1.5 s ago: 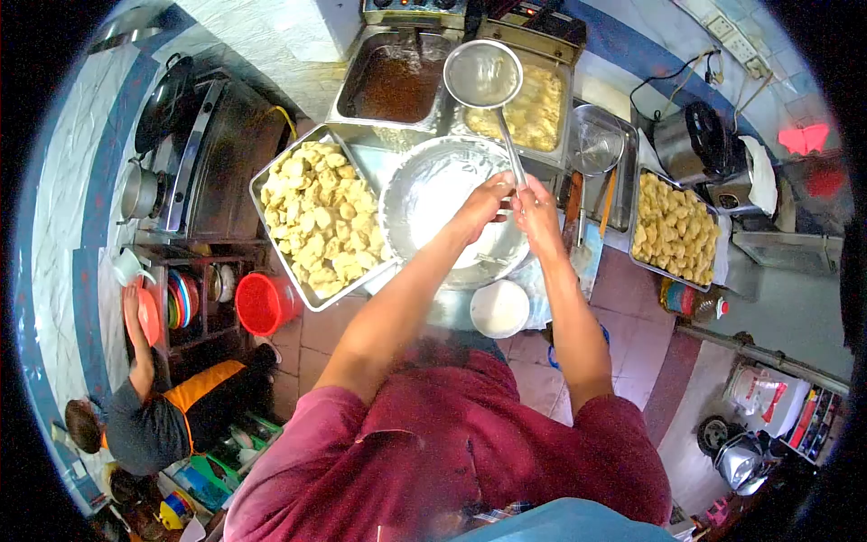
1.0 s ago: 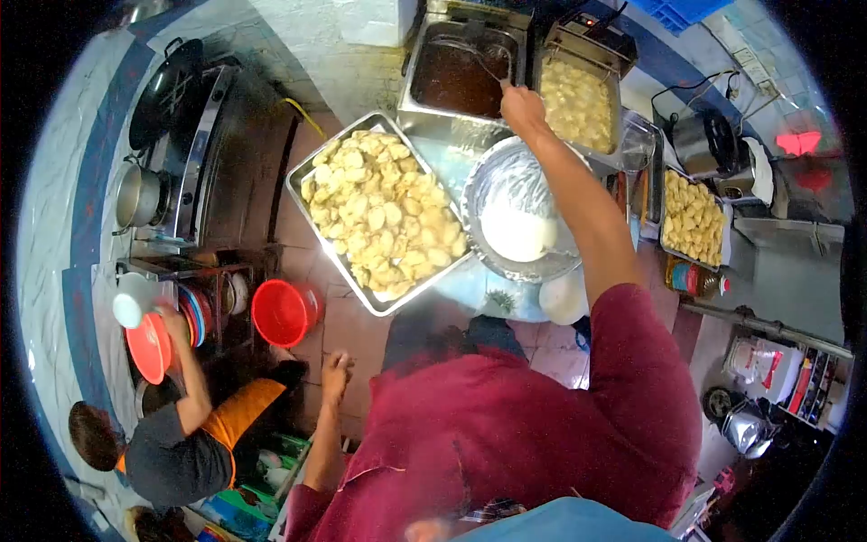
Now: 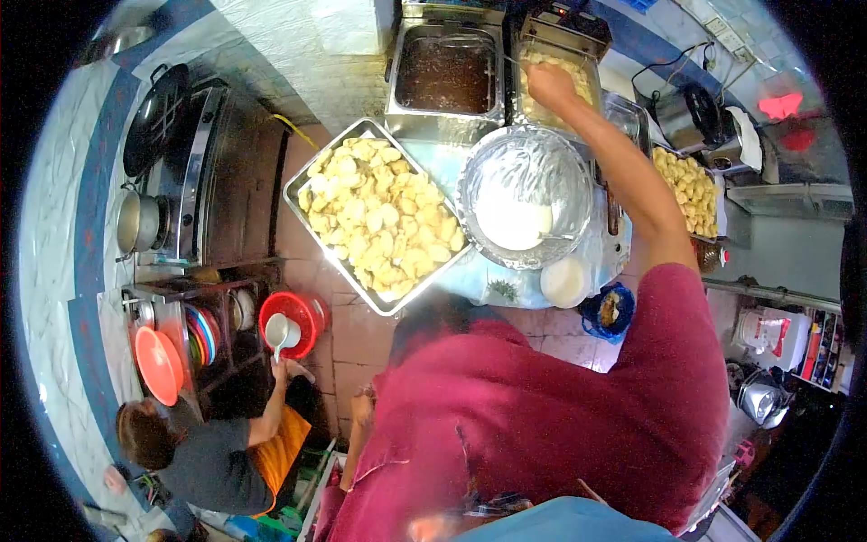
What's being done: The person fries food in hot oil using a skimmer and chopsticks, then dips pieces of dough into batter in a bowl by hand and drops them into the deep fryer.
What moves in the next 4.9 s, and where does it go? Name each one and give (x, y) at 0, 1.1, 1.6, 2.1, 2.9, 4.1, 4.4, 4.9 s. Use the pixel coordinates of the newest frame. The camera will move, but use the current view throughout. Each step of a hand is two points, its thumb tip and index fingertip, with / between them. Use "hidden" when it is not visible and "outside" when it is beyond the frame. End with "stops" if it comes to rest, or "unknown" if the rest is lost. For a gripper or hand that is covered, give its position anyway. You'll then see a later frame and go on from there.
small metal mesh skimmer: (474, 51) (448, 64) (471, 80) (445, 73) (451, 89) (442, 86) (470, 41) (445, 90)
right hand: (534, 79)/(524, 68) (526, 103)/(518, 105) (542, 121)/(535, 115) (502, 109)/(501, 111) (517, 128)/(515, 130) (505, 120)/(509, 122) (528, 87)/(526, 78) (515, 130)/(508, 126)

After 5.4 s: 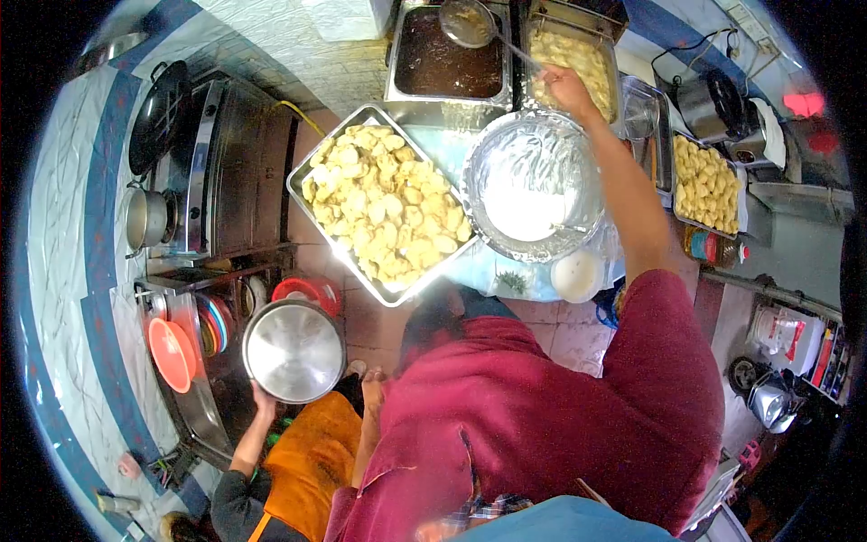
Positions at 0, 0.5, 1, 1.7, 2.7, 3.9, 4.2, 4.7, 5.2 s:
small metal mesh skimmer: (473, 26) (458, 73) (467, 26) (438, 75) (444, 77) (438, 71) (467, 31) (460, 73) (456, 36)
right hand: (538, 74)/(535, 70) (525, 122)/(519, 121) (533, 73)/(529, 65) (516, 113)/(515, 112) (512, 112)/(519, 121) (513, 111)/(514, 111) (535, 74)/(527, 74) (529, 118)/(525, 118) (527, 78)/(522, 75)

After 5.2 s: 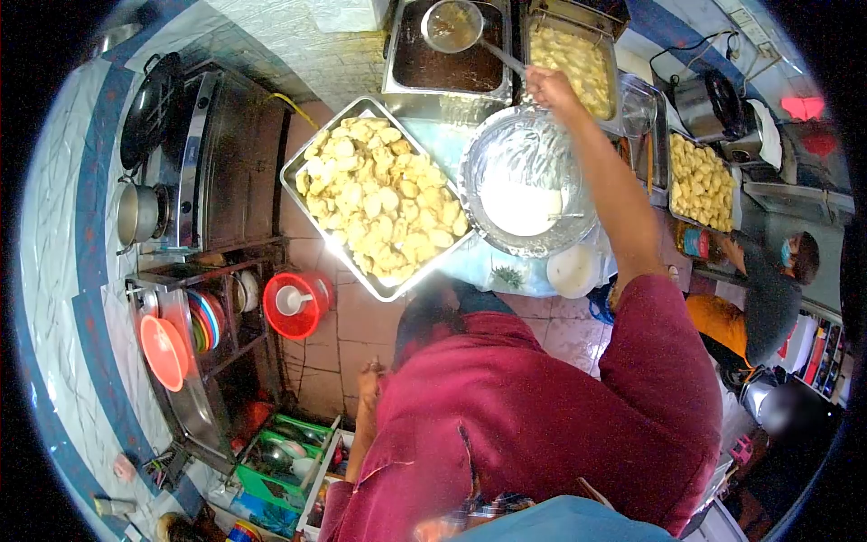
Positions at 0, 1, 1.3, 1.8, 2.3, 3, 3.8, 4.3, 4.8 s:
small metal mesh skimmer: (458, 28) (445, 41) (477, 27) (440, 70) (476, 24) (440, 56) (467, 65) (452, 35) (473, 54)
left hand: (373, 357)/(382, 363) (375, 357)/(382, 359) (379, 360)/(384, 363) (381, 359)/(387, 361) (376, 360)/(384, 364) (380, 358)/(388, 362) (254, 330)/(252, 328) (373, 362)/(375, 357) (374, 358)/(374, 363)
right hand: (529, 73)/(524, 70) (513, 84)/(514, 86) (544, 75)/(544, 69) (509, 104)/(512, 109) (544, 72)/(540, 69) (500, 93)/(505, 101) (534, 109)/(532, 116) (512, 80)/(514, 84) (545, 99)/(543, 97)

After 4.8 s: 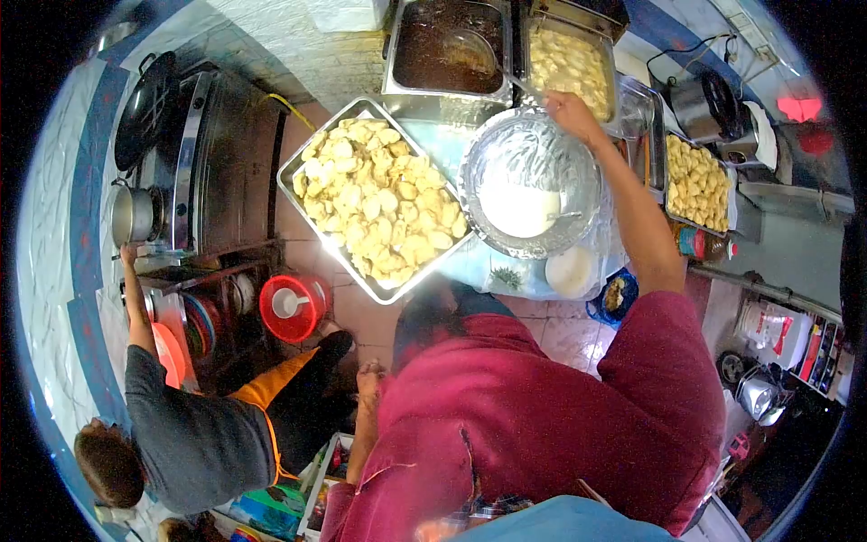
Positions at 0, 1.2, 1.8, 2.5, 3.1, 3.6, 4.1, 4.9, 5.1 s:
small metal mesh skimmer: (474, 56) (449, 71) (476, 34) (441, 48) (465, 65) (446, 40) (466, 59) (459, 45) (485, 36)
left hand: (373, 361)/(374, 366) (378, 361)/(382, 361) (380, 368)/(383, 367) (383, 361)/(389, 363) (380, 362)/(384, 361) (374, 358)/(379, 358) (377, 359)/(384, 365) (384, 344)/(390, 349) (380, 341)/(386, 345)
right hand: (545, 101)/(543, 99) (518, 115)/(518, 121) (544, 83)/(544, 76) (516, 85)/(521, 93) (528, 109)/(526, 114) (513, 84)/(518, 89) (542, 103)/(540, 105) (534, 98)/(530, 95) (556, 87)/(551, 84)

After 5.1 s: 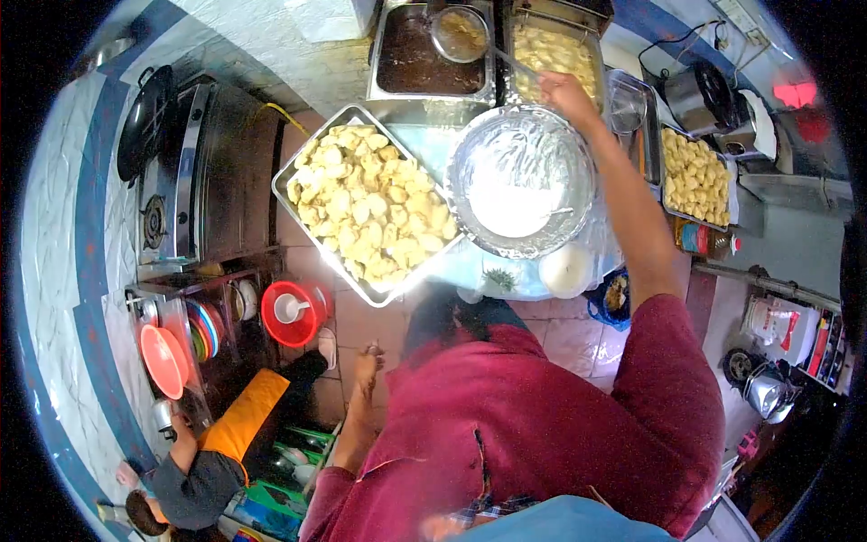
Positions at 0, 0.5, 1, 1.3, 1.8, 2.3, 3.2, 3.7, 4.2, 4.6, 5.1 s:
small metal mesh skimmer: (465, 37) (446, 74) (439, 55) (482, 50) (664, 109) (646, 117) (643, 125) stops
large wire strainer with wooden handle: (625, 111) (625, 111) (625, 111) (625, 111) (627, 121) (640, 124) (651, 104) (648, 94) (588, 74) (559, 61) (572, 63)
pair of long wooden chopsticks: (643, 154) (643, 154) (643, 154) (643, 154) (643, 154) (643, 154) (644, 159) (682, 164) (646, 91) (623, 92) (604, 74)
left hand: (374, 343)/(381, 347) (385, 356)/(391, 360) (399, 306)/(402, 302) (534, 253)/(537, 241) (622, 191)/(612, 190) (635, 185)/(633, 188) (644, 180)/(637, 181) (631, 186)/(625, 182) (571, 169)/(564, 168) (542, 125)/(531, 116) (546, 161)/(532, 145)
right hand: (537, 83)/(533, 81) (526, 116)/(524, 117) (501, 109)/(499, 107) (539, 116)/(534, 115) (667, 172)/(660, 166) (628, 182)/(630, 181) (644, 179)/(647, 182) (696, 205)/(695, 200) (678, 88)/(666, 93) (630, 82)/(627, 86) (620, 69)/(615, 70)

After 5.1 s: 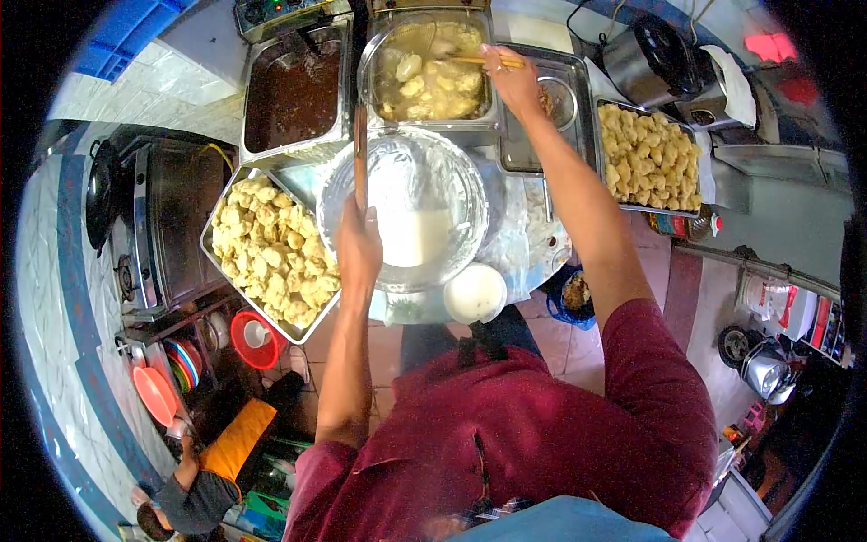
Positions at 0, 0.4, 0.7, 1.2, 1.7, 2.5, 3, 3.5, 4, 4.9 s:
large wire strainer with wooden handle: (404, 70) (392, 62) (414, 83) (409, 76) (404, 36) (416, 66) (434, 66) (426, 62) (425, 72) (440, 67)
pair of long wooden chopsticks: (481, 61) (527, 71) (495, 98) (504, 87) (521, 87) (508, 96) (505, 78) (533, 97) (511, 104) (591, 129)
left hand: (370, 211)/(357, 194) (363, 214)/(345, 194) (382, 197)/(371, 185) (372, 210)/(356, 195) (355, 155)/(341, 131) (367, 149)/(364, 160) (374, 136)/(384, 151) (372, 143)/(383, 157) (370, 140)/(376, 155) (394, 161)/(406, 173)
right hand: (485, 51)/(487, 53) (516, 55)/(521, 61) (494, 84)/(497, 90) (519, 75)/(507, 83) (541, 74)/(530, 84) (503, 80)/(500, 87) (509, 62)/(509, 73) (545, 77)/(537, 91) (507, 87)/(509, 100) (618, 133)/(608, 130)

